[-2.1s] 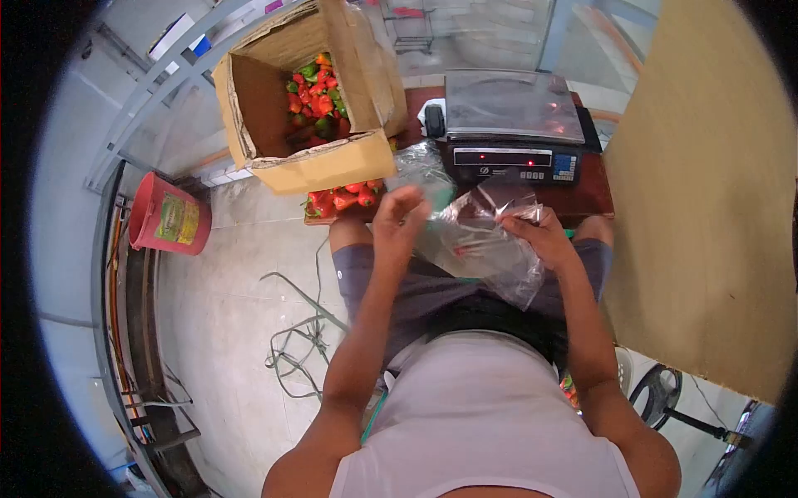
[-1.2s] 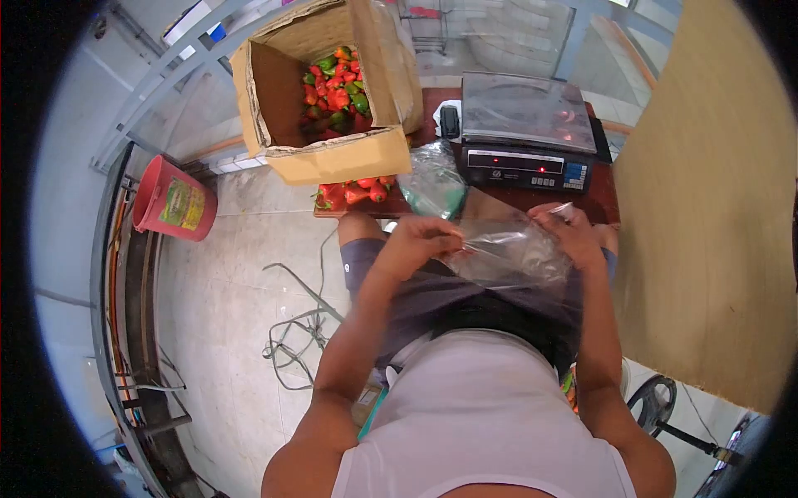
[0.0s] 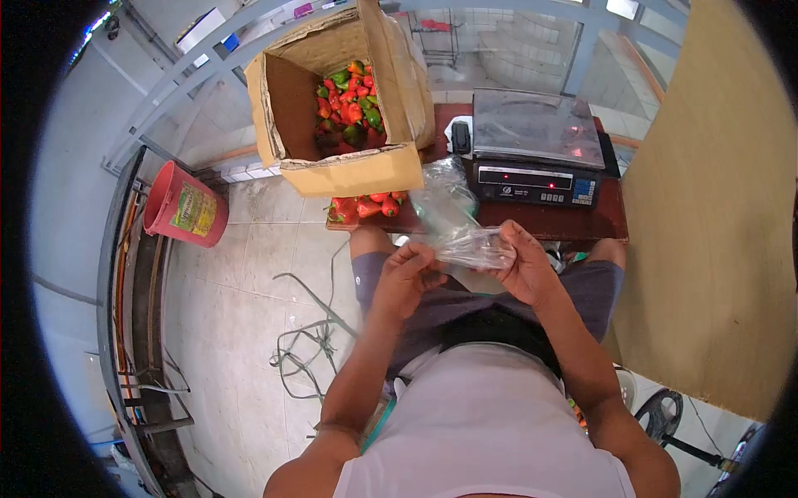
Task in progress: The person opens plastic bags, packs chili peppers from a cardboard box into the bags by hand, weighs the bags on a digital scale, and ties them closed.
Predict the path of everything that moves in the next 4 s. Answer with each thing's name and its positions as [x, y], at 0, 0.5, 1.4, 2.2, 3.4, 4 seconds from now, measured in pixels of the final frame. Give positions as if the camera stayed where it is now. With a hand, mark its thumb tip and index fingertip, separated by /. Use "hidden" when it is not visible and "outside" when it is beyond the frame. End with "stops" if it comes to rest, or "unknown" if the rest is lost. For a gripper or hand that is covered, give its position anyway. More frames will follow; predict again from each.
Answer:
clear plastic bag: [471, 248] [471, 250] [479, 252] [555, 254] [577, 240] [577, 237]
left hand: [430, 252]/[429, 254] [439, 240]/[433, 237] [475, 285]/[471, 280] [432, 98]/[406, 76] [354, 146]/[349, 136] [348, 159]/[342, 153]
right hand: [506, 228]/[506, 238] [504, 246]/[510, 244] [499, 261]/[491, 236] [567, 262]/[573, 249] [590, 247]/[593, 234] [588, 238]/[594, 229]

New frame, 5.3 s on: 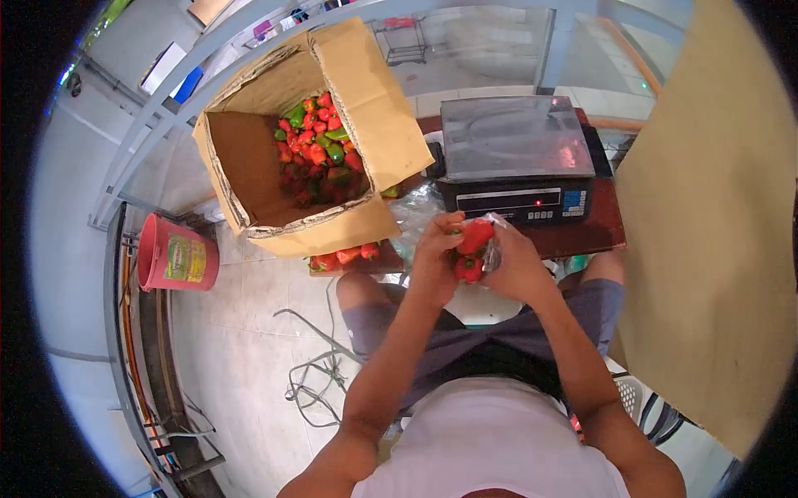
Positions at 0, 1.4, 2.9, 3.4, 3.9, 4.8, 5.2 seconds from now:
clear plastic bag: [476, 247] [513, 137] stops
green pack of plastic bags: [418, 218] [418, 218] [418, 218] [448, 254] [627, 201] [606, 204] [605, 214]
handful of red chili peppers: [473, 250] [497, 156] stops
left hand: [456, 234]/[459, 216] [310, 152]/[315, 140] [377, 253]/[366, 233] [385, 226]/[372, 213] [392, 237]/[379, 224] [328, 247]/[331, 225] [333, 178]/[329, 169]
right hand: [483, 273]/[484, 225] [531, 150]/[525, 118] [439, 278]/[420, 255] [468, 255]/[461, 242] [644, 226]/[642, 214] [601, 231]/[605, 208] [601, 248]/[604, 228]

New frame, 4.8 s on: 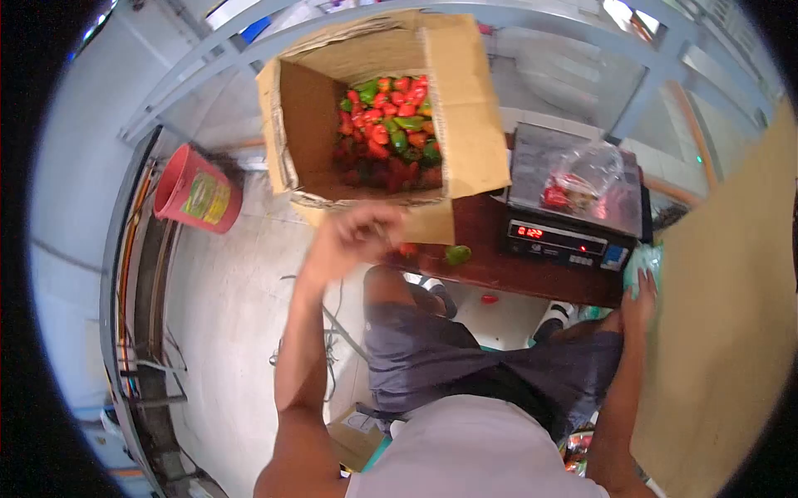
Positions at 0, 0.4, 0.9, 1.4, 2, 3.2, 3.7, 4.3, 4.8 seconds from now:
clear plastic bag: [583, 178] [583, 178] [583, 178] [583, 178] [583, 178] [581, 181] [588, 186] [581, 185] [602, 181]
handful of red chili peppers: [561, 197] [561, 197] [561, 197] [561, 197] [561, 197] [563, 197] [572, 198] [564, 195] [586, 212]
left hand: [389, 240]/[399, 219] [390, 165]/[388, 154] [418, 178]/[392, 171] [415, 182]/[400, 187] [397, 162]/[404, 164] [592, 142]/[594, 127] [579, 186]/[592, 173] [565, 171]/[563, 166] [589, 118]/[580, 113]
right hand: [630, 291]/[641, 271] [628, 307]/[636, 290] [627, 304]/[635, 286] [626, 303]/[634, 287] [629, 303]/[636, 289] [601, 181]/[610, 151] [615, 185]/[614, 157] [622, 190]/[619, 188] [651, 183]/[656, 179]

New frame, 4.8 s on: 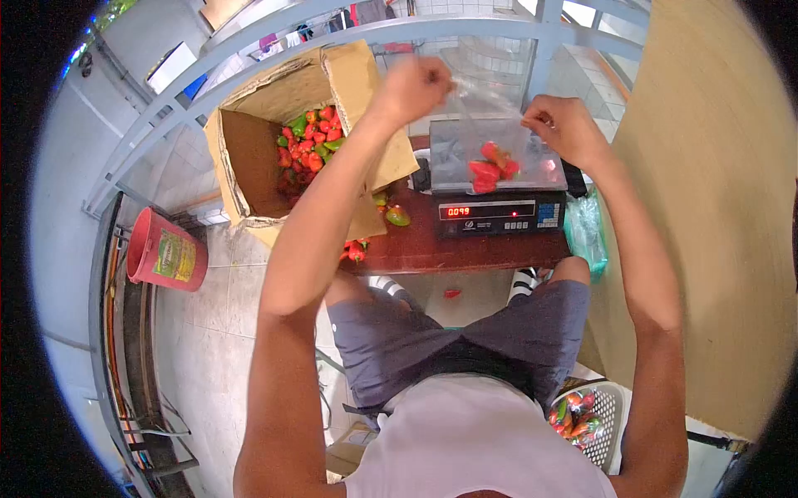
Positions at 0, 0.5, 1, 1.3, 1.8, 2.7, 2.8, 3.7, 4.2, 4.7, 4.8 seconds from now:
clear plastic bag: [490, 139] [491, 292] [453, 355] [456, 366] [457, 340] [484, 385] [465, 347] [445, 298] [486, 359] [449, 282] [449, 279]
handful of red chili peppers: [490, 172] [472, 325] [460, 390] [459, 381] [469, 384] [496, 393] [470, 340] [453, 293] [490, 353] [450, 279] [453, 281]
left hand: [456, 91]/[451, 89] [597, 247]/[576, 231] [448, 245]/[423, 252] [467, 274]/[458, 255] [474, 345]/[438, 329] [405, 348]/[423, 340] [397, 348]/[416, 342] [406, 284]/[405, 281] [438, 322]/[435, 318] [444, 305]/[426, 280] [453, 307]/[432, 280]
right hand: [529, 123]/[534, 120] [512, 341]/[441, 245] [436, 394]/[416, 384] [440, 369]/[429, 368] [450, 370]/[442, 354] [534, 392]/[511, 387] [485, 326]/[482, 319] [473, 277]/[474, 278] [461, 354]/[425, 267] [467, 283]/[463, 273] [467, 282]/[463, 275]

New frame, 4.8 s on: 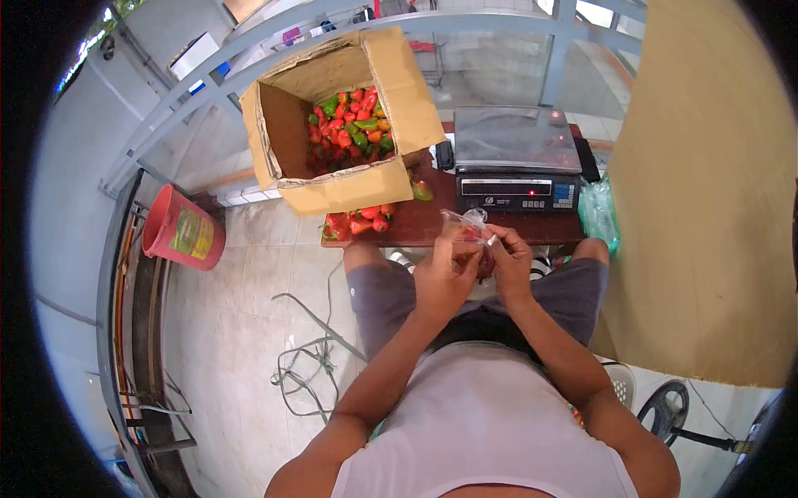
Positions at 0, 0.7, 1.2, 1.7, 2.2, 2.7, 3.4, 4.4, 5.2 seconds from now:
clear plastic bag: [471, 239] [491, 257] [538, 281] [598, 396] hidden hidden hidden hidden hidden
clear plastic bag: hidden hidden hidden hidden hidden hidden hidden [458, 243] [457, 269]
handful of red chili peppers: [474, 247] [510, 268] [537, 283] hidden hidden hidden hidden hidden hidden
left hand: [476, 255]/[459, 225] [489, 257]/[481, 236] [504, 263]/[491, 233] [450, 272]/[446, 263] [457, 276]/[455, 269] [477, 264]/[476, 256] [521, 250]/[521, 239] [416, 242]/[428, 249] [413, 245]/[425, 258]
right hand: [489, 238]/[485, 231] [499, 259]/[495, 255] [568, 305]/[567, 305] [601, 397]/[603, 391] [603, 230]/[599, 219] [588, 235]/[593, 235] [613, 214]/[616, 212] [489, 251]/[497, 221] [516, 244]/[512, 246]

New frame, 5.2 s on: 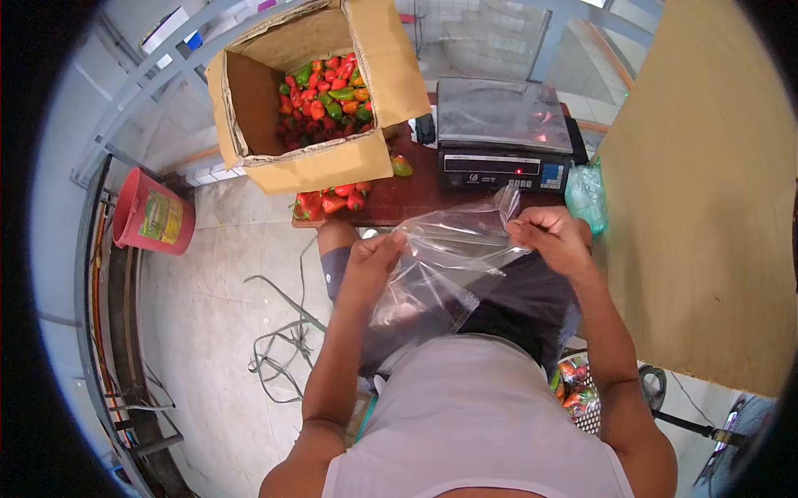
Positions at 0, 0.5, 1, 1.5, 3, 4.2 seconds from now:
clear plastic bag: [446, 259] [450, 234] [481, 283] [487, 244] [485, 238] [469, 264]
left hand: [396, 231]/[410, 245] [408, 240]/[395, 246] [473, 296]/[478, 307] [453, 256]/[456, 250] [461, 271]/[460, 268] [459, 273]/[450, 252]
right hand: [512, 233]/[507, 234] [489, 250]/[486, 254] [476, 269]/[476, 259] [481, 239]/[485, 233] [497, 227]/[507, 217] [496, 250]/[499, 212]

